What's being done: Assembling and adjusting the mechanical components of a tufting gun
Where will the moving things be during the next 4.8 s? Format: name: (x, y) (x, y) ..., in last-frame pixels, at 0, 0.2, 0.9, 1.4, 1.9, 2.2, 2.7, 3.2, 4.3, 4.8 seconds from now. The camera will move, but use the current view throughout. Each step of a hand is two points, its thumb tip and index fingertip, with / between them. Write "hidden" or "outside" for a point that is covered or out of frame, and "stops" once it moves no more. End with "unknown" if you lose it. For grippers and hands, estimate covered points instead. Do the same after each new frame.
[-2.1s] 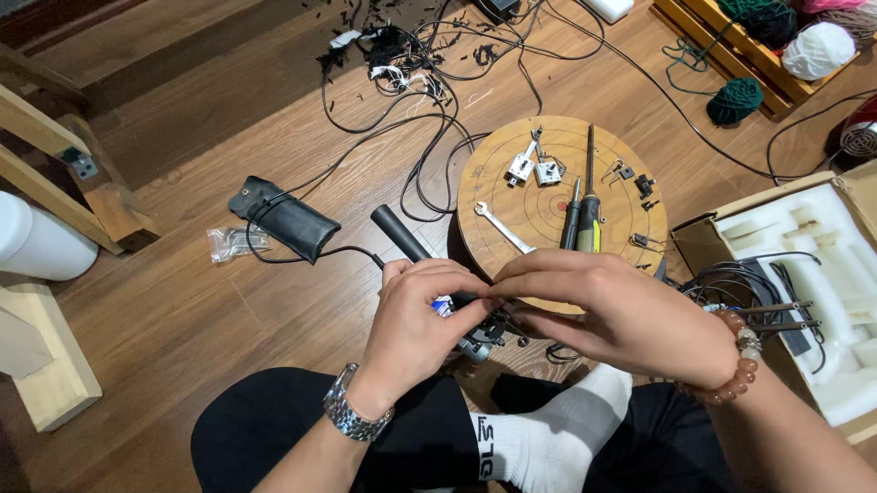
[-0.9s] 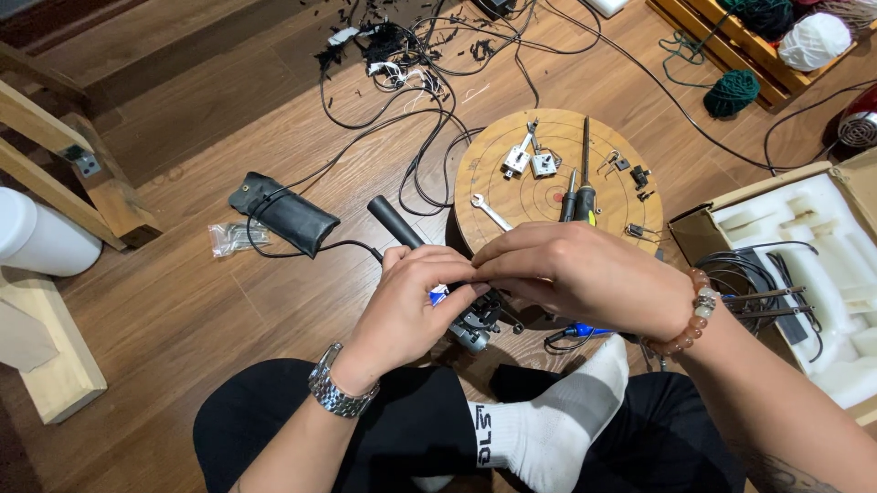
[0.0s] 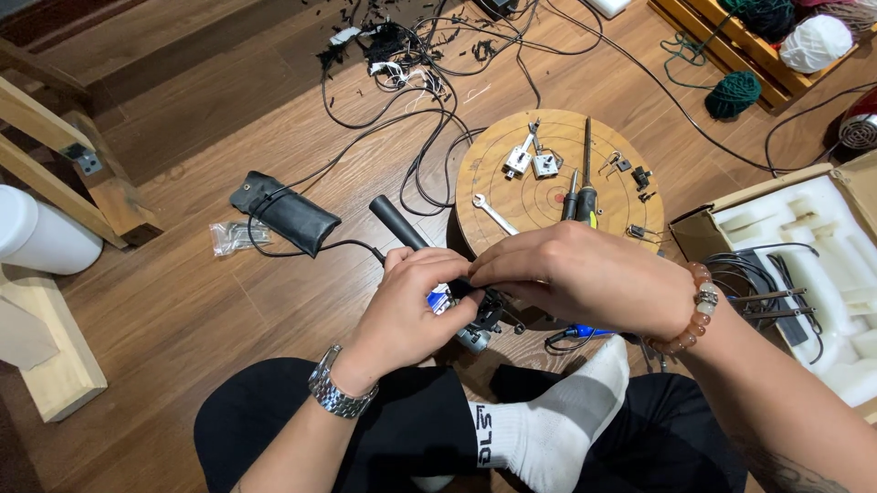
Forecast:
tufting gun with black handle: (454, 294) (453, 294) (454, 295) (455, 295) (455, 294) (455, 293) (456, 294) (456, 295) (457, 302) (457, 317)
left hand: (476, 296)/(479, 291) (480, 297)/(482, 280) (478, 290)/(483, 283) (484, 286)/(493, 287) (484, 286)/(486, 284) (485, 287)/(493, 280) (489, 285)/(491, 282) (485, 287)/(484, 280) (487, 287)/(497, 283) (480, 274)/(487, 270)
right hand: (494, 297)/(468, 285) (493, 289)/(480, 277) (497, 311)/(468, 282) (496, 293)/(473, 273) (508, 307)/(485, 287) (500, 293)/(477, 273) (500, 304)/(479, 285) (493, 298)/(491, 287) (494, 295)/(480, 279) (490, 278)/(484, 276)

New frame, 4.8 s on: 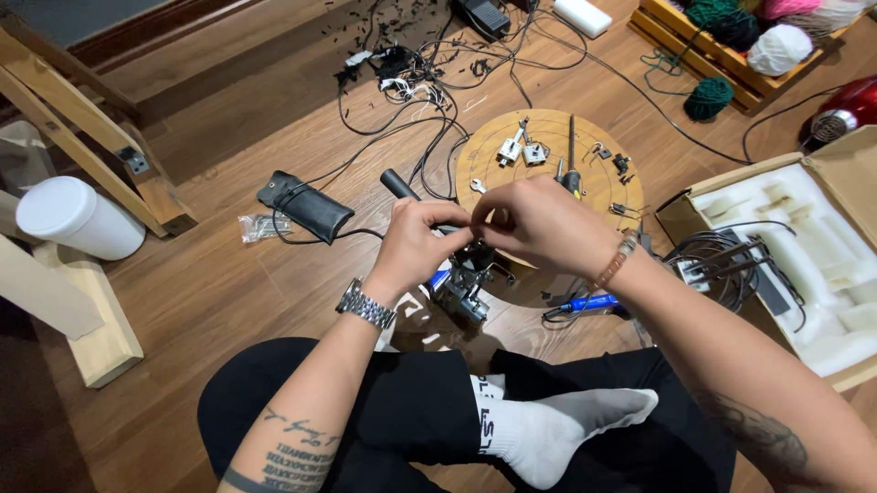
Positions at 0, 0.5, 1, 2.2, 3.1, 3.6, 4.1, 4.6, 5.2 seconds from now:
tufting gun with black handle: (455, 268) (456, 288) (455, 285) (457, 261) stops
small hex key: hidden hidden hidden (500, 217) (487, 236) (485, 237) (491, 242) (491, 246) (497, 252)
left hand: (474, 231)/(480, 226) (475, 245)/(480, 241) (475, 248)/(478, 244) (488, 281)/(477, 231) (503, 266)/(486, 238) stops
right hand: (482, 229)/(477, 229) (487, 235)/(479, 230) (489, 236)/(494, 235) (513, 215)/(519, 213) (502, 237)/(489, 239) (502, 230)/(496, 242) (502, 241)/(498, 240) (501, 252)/(507, 253) (498, 273)/(501, 244)

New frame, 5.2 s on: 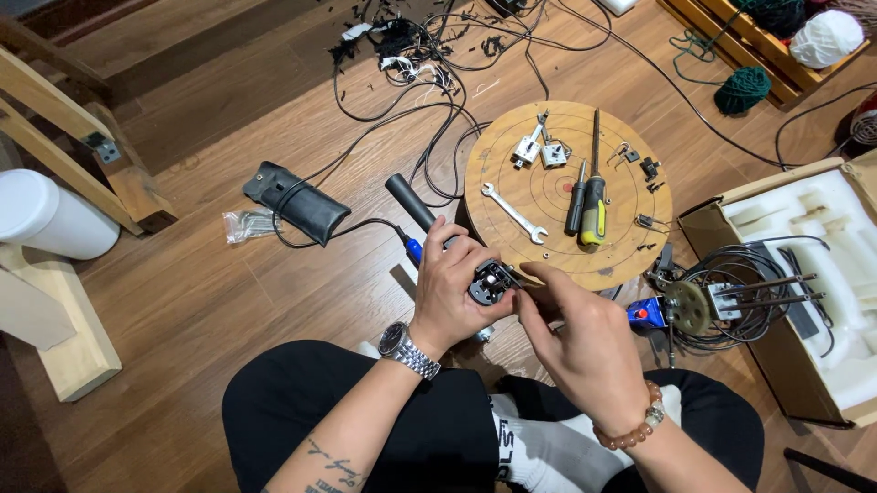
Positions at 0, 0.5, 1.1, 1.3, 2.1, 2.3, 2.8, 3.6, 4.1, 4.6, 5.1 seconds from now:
small hex key: (518, 277) (513, 283) (513, 261) (511, 255) (504, 250) (503, 252) (500, 250) (505, 250) (508, 251) stops
right hand: (518, 302)/(522, 267) (511, 313)/(514, 275) (527, 284)/(528, 270) (541, 257)/(526, 252) (534, 234)/(528, 246) (532, 233)/(522, 246) (509, 241)/(500, 244) (514, 248)/(519, 245) (514, 269)/(509, 248) (518, 266)/(513, 248) (518, 267)/(522, 257)

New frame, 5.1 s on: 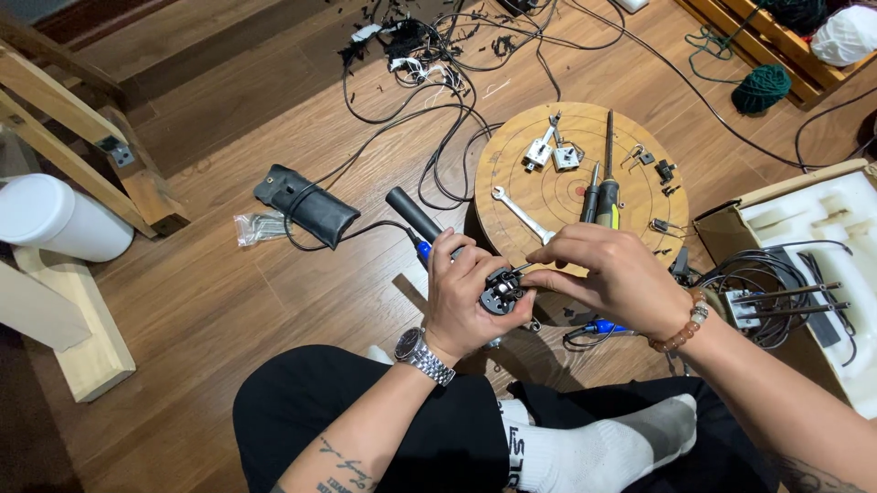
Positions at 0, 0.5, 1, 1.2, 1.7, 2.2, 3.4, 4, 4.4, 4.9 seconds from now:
small hex key: (523, 267) (521, 265) (526, 269) (527, 269) hidden hidden hidden (538, 288) hidden hidden
left hand: (533, 298)/(505, 272) (532, 294)/(506, 271) (533, 295)/(507, 271) (534, 297)/(507, 269) (530, 300)/(510, 269) (532, 320)/(515, 272) (536, 312)/(499, 267) (524, 325)/(507, 260) (510, 319)/(503, 259) (505, 315)/(501, 257)
right hand: (529, 279)/(533, 268) (529, 280)/(527, 263) (532, 281)/(536, 270) (532, 283)/(534, 270) (541, 276)/(526, 265) (611, 197)/(603, 156) (642, 268)/(645, 264) (548, 319)/(531, 299) (526, 310)/(520, 295) (518, 311)/(505, 300)

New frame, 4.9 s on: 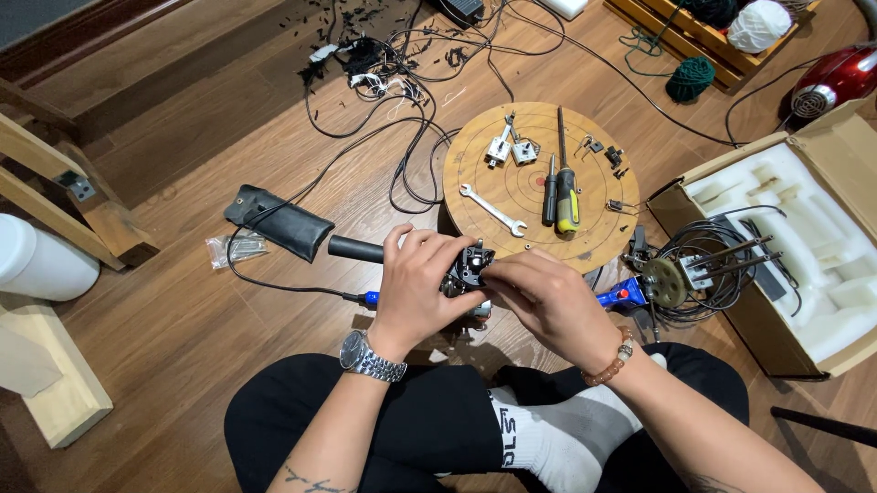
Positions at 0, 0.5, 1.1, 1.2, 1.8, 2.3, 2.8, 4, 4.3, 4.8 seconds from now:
small hex key: hidden hidden (527, 268) (519, 266) (517, 264) (508, 264) (510, 265) (506, 267) stops
left hand: (484, 295)/(473, 240) (492, 303)/(473, 232) (496, 282)/(481, 281) (496, 276)/(483, 278) (492, 284)/(481, 282) (487, 286)/(479, 280) (493, 284)/(480, 280) (488, 292)/(480, 280) stops
right hand: (494, 286)/(481, 277) (494, 283)/(483, 271) (531, 287)/(511, 251) (533, 289)/(515, 258) (517, 282)/(507, 249) (508, 281)/(499, 254) (523, 268)/(513, 251) (510, 273)/(503, 262) (508, 273)/(498, 261) (503, 274)/(490, 255)

